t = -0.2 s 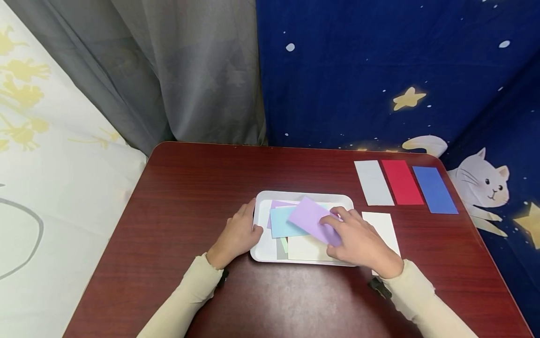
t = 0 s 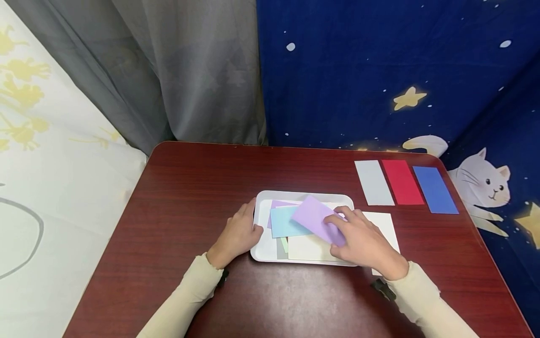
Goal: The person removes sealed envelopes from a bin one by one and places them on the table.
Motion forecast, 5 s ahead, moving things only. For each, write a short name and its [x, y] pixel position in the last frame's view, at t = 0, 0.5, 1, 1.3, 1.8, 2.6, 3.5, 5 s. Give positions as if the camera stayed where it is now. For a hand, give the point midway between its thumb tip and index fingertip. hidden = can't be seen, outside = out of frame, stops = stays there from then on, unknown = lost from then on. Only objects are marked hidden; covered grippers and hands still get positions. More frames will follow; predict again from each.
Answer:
lavender envelope: [321, 221] [337, 216] [358, 215] [367, 216] [383, 221] [413, 232] [416, 242] [418, 242]
right hand: [325, 235] [340, 229] [358, 228] [366, 229] [383, 231] [409, 237] [412, 249] [330, 215]

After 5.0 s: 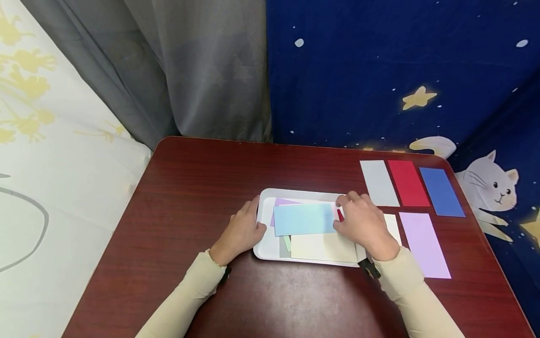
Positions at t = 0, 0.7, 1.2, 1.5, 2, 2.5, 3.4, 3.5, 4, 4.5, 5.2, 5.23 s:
light blue envelope: [305, 220] [305, 219] [305, 219] [303, 219] [303, 218] [309, 216] [333, 211] [336, 211] [345, 212] [352, 212] [364, 213] [365, 213]
right hand: [334, 215] [309, 226] [307, 225] [306, 225] [306, 224] [312, 223] [337, 220] [339, 220] [347, 222] [353, 223] [363, 226] [364, 226]

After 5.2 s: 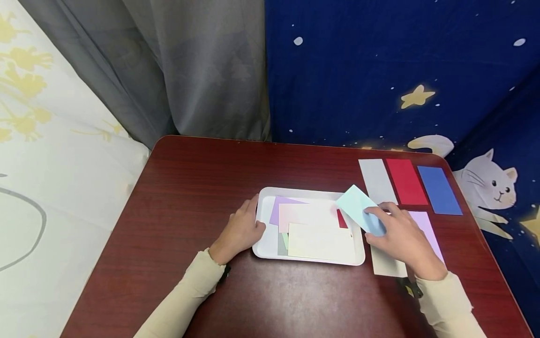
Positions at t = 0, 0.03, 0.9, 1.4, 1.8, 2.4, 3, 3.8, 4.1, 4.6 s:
light blue envelope: [364, 212] [365, 212] [382, 217] [392, 219] [404, 221] [419, 227] [436, 235] [456, 245] [458, 247] [459, 248]
right hand: [363, 225] [363, 225] [379, 230] [391, 230] [401, 230] [418, 233] [434, 239] [451, 252] [453, 255] [453, 256]

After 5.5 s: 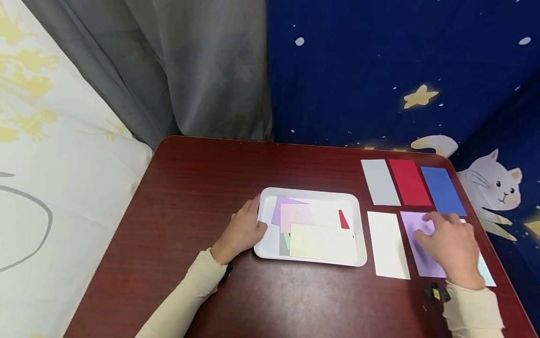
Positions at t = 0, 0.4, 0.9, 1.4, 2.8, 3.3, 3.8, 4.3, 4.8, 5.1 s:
cream envelope: [322, 242] [322, 242] [322, 242] [322, 242] [314, 234] [317, 232] [316, 228] [311, 219] [304, 208] [301, 204]
left hand: [255, 209] [255, 208] [255, 209] [275, 203] [307, 241] [308, 240] [305, 234] [301, 226] [294, 215] [291, 210]
right hand: [420, 229] [377, 214] [353, 211] stops

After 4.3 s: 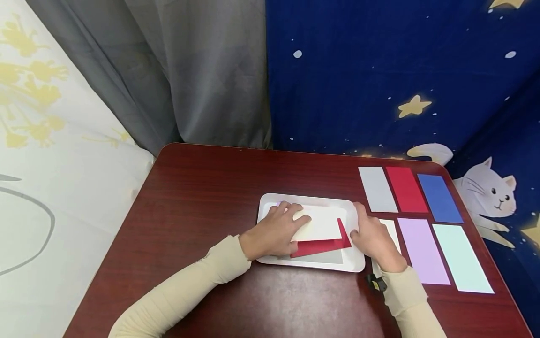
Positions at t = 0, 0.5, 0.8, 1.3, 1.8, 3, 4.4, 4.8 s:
cream envelope: [309, 224] [302, 214] [299, 209] [294, 203] [288, 197] [269, 186] [250, 184] [247, 186]
left hand: [299, 231] [292, 219] [290, 215] [283, 208] [277, 203] [262, 191] [244, 187] [244, 192]

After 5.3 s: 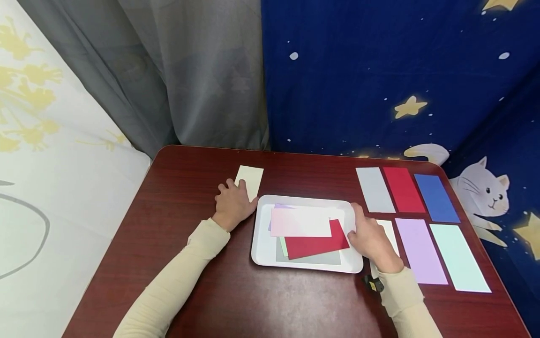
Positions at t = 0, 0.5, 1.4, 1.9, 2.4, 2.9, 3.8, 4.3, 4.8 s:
left hand: [243, 194] [247, 183] [287, 214] [288, 225] [287, 229] [286, 227] [288, 226] [288, 223] [286, 219]

